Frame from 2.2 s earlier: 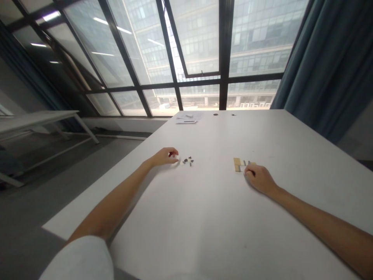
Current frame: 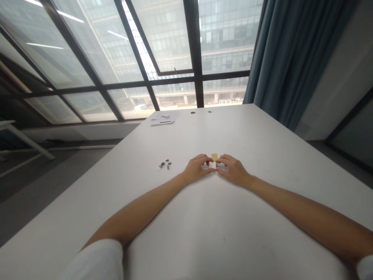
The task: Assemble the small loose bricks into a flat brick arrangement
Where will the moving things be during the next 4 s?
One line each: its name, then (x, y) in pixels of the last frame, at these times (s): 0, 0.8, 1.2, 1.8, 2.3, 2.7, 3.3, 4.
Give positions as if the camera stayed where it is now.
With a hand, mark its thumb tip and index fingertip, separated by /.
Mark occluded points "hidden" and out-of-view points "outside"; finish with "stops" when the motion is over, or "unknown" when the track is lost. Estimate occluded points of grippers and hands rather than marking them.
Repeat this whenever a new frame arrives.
white flat brick: (213, 165) (215, 168) (215, 168) (215, 171) stops
left hand: (214, 170)/(213, 163) (214, 173)/(214, 166) (215, 173)/(215, 166) (217, 176)/(215, 169) (215, 178)/(213, 172) (216, 180)/(213, 173) (215, 179)/(212, 173) (215, 175)/(213, 172)
right hand: (217, 168)/(215, 163) (219, 172)/(218, 167) (219, 172)/(217, 167) (219, 174)/(217, 170) (219, 177)/(216, 173) (219, 178)/(217, 174) (218, 177)/(217, 175) (218, 175)/(218, 174)

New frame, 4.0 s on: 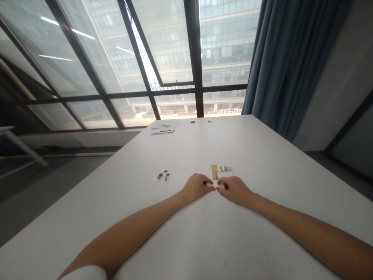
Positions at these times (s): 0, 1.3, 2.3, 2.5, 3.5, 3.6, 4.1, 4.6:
left hand: (215, 188)/(213, 185) (204, 172)/(198, 182) (204, 172)/(199, 182) (204, 172)/(198, 181) (205, 170)/(198, 179) (202, 164)/(195, 173) (157, 166)/(155, 161) (157, 182)/(154, 182)
right hand: (219, 187)/(218, 187) (233, 163)/(232, 155) (231, 163)/(235, 154) (231, 163)/(235, 154) (231, 163)/(232, 155) (231, 163)/(232, 155) (231, 164)/(232, 156) (231, 164)/(231, 159)

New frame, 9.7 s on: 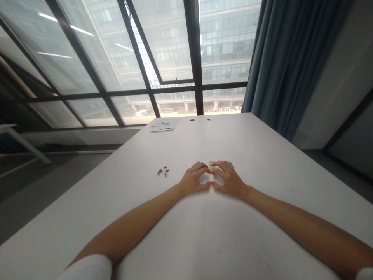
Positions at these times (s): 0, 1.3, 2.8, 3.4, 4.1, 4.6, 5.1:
white flat brick: (211, 177) (217, 172) (217, 179) stops
left hand: (209, 181)/(211, 175) (202, 172)/(204, 173) (210, 182)/(209, 179) (210, 182)/(209, 180) (204, 172)/(201, 180) stops
right hand: (214, 181)/(211, 174) (220, 175)/(220, 170) (219, 182)/(221, 182) (219, 181)/(222, 182) (240, 162)/(236, 160) stops

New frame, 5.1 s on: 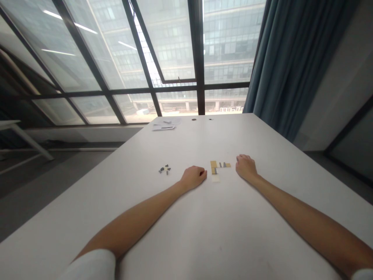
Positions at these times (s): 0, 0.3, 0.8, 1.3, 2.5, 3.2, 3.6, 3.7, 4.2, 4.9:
dark blue-gray square brick: (162, 169) (162, 169) (162, 169) (162, 168) (212, 168) (217, 172) (217, 172) (217, 171) (222, 168) (221, 171)
left hand: (205, 171)/(201, 179) (205, 172)/(201, 179) (198, 157)/(197, 162) (162, 169)/(162, 167) (210, 170)/(210, 169) (215, 176)/(215, 173) (214, 175)/(215, 173) (214, 174)/(215, 170) (202, 163)/(205, 163) (203, 164)/(207, 165)
right hand: (239, 162)/(236, 161) (239, 162)/(236, 161) (239, 163)/(237, 161) (239, 163)/(237, 161) (225, 167)/(222, 163) (219, 174)/(217, 172) (219, 173)/(217, 171) (220, 171)/(219, 169) (224, 170)/(223, 169) (224, 171)/(223, 172)

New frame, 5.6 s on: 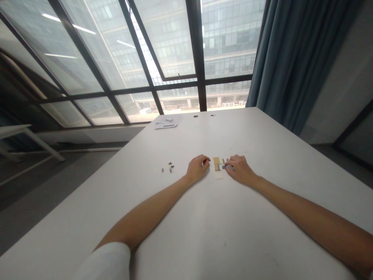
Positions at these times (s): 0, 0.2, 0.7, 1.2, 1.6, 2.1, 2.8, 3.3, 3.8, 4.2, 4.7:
left hand: (206, 162)/(210, 162) (206, 162)/(210, 162) (206, 162)/(211, 162) (206, 162)/(211, 162) (207, 162)/(211, 163) (207, 163)/(211, 163) (206, 164)/(210, 165) (206, 164)/(210, 165) (205, 162)/(205, 164) (173, 163)/(170, 160) (170, 170)/(168, 163)
right hand: (227, 167)/(226, 167) (227, 167)/(225, 167) (226, 167)/(225, 167) (226, 167)/(225, 167) (237, 155)/(232, 150) (245, 159)/(240, 153) (244, 159)/(239, 155) (244, 159)/(240, 156) stops

